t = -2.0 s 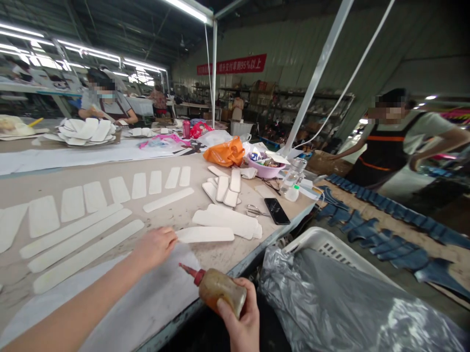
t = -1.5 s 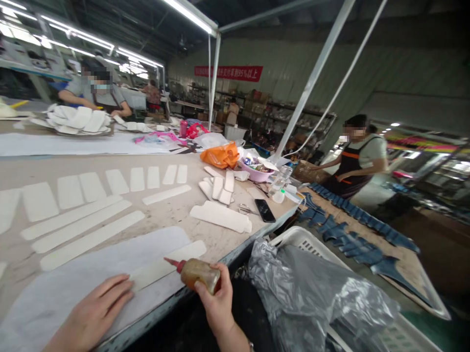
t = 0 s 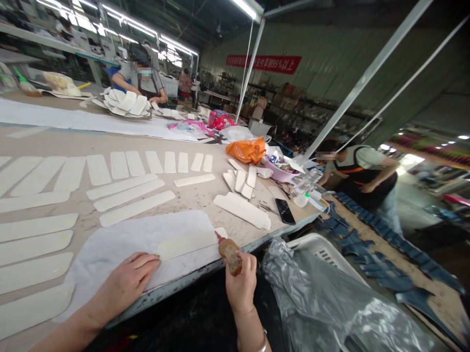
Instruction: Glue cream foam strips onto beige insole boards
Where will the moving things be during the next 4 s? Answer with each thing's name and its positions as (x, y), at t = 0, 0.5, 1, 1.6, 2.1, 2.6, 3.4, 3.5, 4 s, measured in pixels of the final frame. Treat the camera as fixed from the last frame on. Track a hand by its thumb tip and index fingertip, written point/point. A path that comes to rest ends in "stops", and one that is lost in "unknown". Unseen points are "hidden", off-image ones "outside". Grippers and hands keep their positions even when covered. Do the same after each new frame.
amber glue bottle with red nozzle: (229, 254) (210, 260) (188, 276) (237, 263) (203, 269) (242, 256) (242, 259) (241, 259) (242, 256)
long cream foam strip: (191, 243) (190, 243) (191, 243) (192, 244) (193, 244) (192, 244) (191, 240) (193, 231) (200, 170)
left hand: (153, 271)/(161, 264) (152, 269)/(162, 263) (152, 269)/(162, 264) (154, 272)/(161, 264) (155, 272)/(161, 262) (158, 265)/(164, 265) (158, 253)/(158, 257) (159, 231)/(160, 236) (198, 147)/(197, 146)
right hand: (232, 261)/(236, 253) (214, 269)/(220, 260) (195, 286)/(195, 271) (240, 272)/(244, 263) (211, 280)/(213, 266) (243, 263)/(249, 256) (243, 266)/(254, 259) (241, 265)/(251, 257) (245, 259)/(254, 255)

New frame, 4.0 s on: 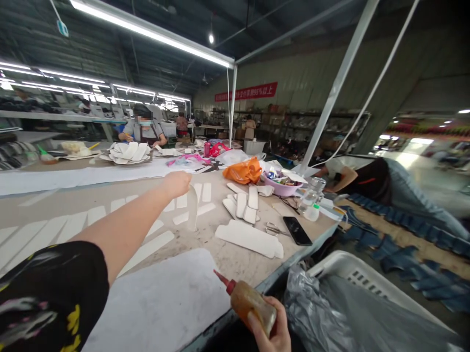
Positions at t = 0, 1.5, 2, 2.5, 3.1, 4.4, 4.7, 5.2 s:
amber glue bottle with red nozzle: (250, 305) hidden hidden (267, 298) (265, 299) (185, 335) (186, 336) (232, 300)
long cream foam strip: (192, 206) hidden hidden (200, 219) stops
long cream foam strip: hidden (250, 236) (250, 236) (250, 236) (249, 237) (181, 299) (183, 301) (186, 302)

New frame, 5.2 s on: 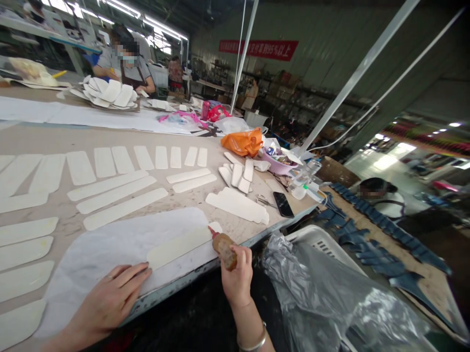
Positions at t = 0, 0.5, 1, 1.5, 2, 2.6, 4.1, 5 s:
amber glue bottle with red nozzle: (224, 249) (202, 263) (186, 285) (232, 259) (191, 275) (235, 254) hidden (257, 258)
left hand: (138, 284)/(151, 272) (138, 286)/(152, 273) (138, 285)/(153, 271) (140, 284)/(152, 272) (140, 283)/(152, 272) (150, 270)/(155, 271) unknown
right hand: (226, 258)/(230, 248) (209, 273)/(212, 261) (196, 296)/(194, 280) (235, 268)/(239, 257) (201, 285)/(201, 270) (236, 263)/(239, 253) unknown

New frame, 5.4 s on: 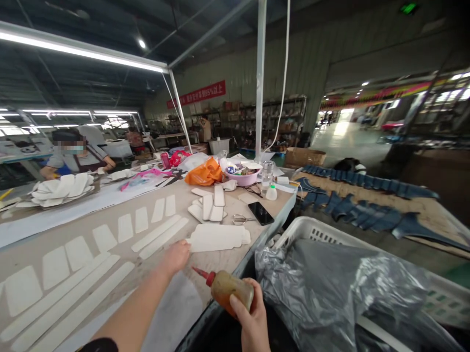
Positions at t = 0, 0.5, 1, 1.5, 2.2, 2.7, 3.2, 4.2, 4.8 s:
amber glue bottle with red nozzle: (230, 291) (230, 289) (224, 296) (214, 302) outside outside (180, 338) outside (189, 351)
long cream foam strip: (214, 243) (202, 238) (179, 289) (151, 303) outside (134, 351) outside (137, 350) outside
long cream foam strip: hidden (204, 239) (186, 286) (180, 291) stops
left hand: (188, 251)/(189, 254) (181, 257)/(181, 261) (149, 312)/(153, 320) outside outside outside outside outside outside
right hand: (236, 297)/(244, 282) (235, 297)/(244, 283) (229, 300)/(239, 286) (218, 310)/(230, 290) outside/(175, 351) outside (194, 348)/(185, 332) outside outside/(196, 341)

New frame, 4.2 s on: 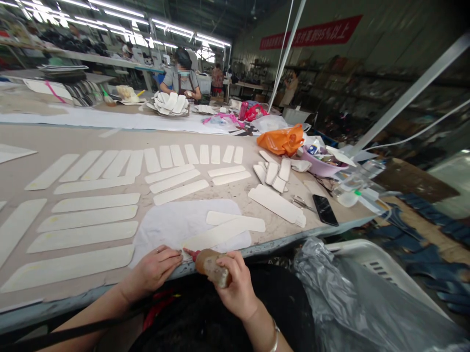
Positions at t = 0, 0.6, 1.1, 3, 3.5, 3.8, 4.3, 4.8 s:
amber glue bottle with red nozzle: (211, 267) (249, 262) (229, 266) (261, 255) (262, 255) (257, 251) (252, 248) (233, 245)
long cream foam strip: (215, 236) (211, 238) (211, 237) outside hidden hidden hidden hidden
left hand: (173, 264)/(183, 262) (174, 263)/(183, 260) (175, 263)/(184, 257) outside unknown
right hand: (219, 279)/(218, 264) (254, 271)/(257, 260) (236, 278)/(236, 264) (257, 263)/(275, 253) (256, 263)/(273, 253) (257, 258)/(269, 250) (255, 255)/(263, 248) (233, 254)/(240, 244)

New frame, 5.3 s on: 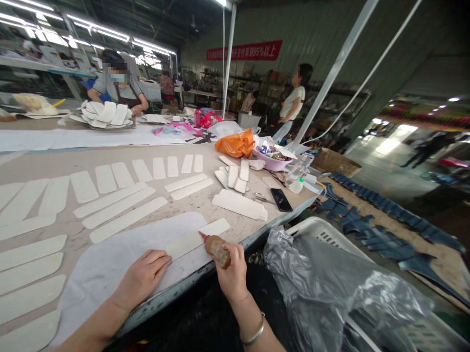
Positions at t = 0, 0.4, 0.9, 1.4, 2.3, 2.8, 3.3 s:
amber glue bottle with red nozzle: (217, 250) (235, 240) (220, 248) (196, 268) (232, 247) (224, 247) (238, 237)
right hand: (220, 258)/(223, 248) (236, 246)/(241, 238) (222, 255)/(228, 246) (201, 278)/(203, 264) (235, 256)/(238, 246) (229, 259)/(229, 246) (242, 248)/(243, 236)

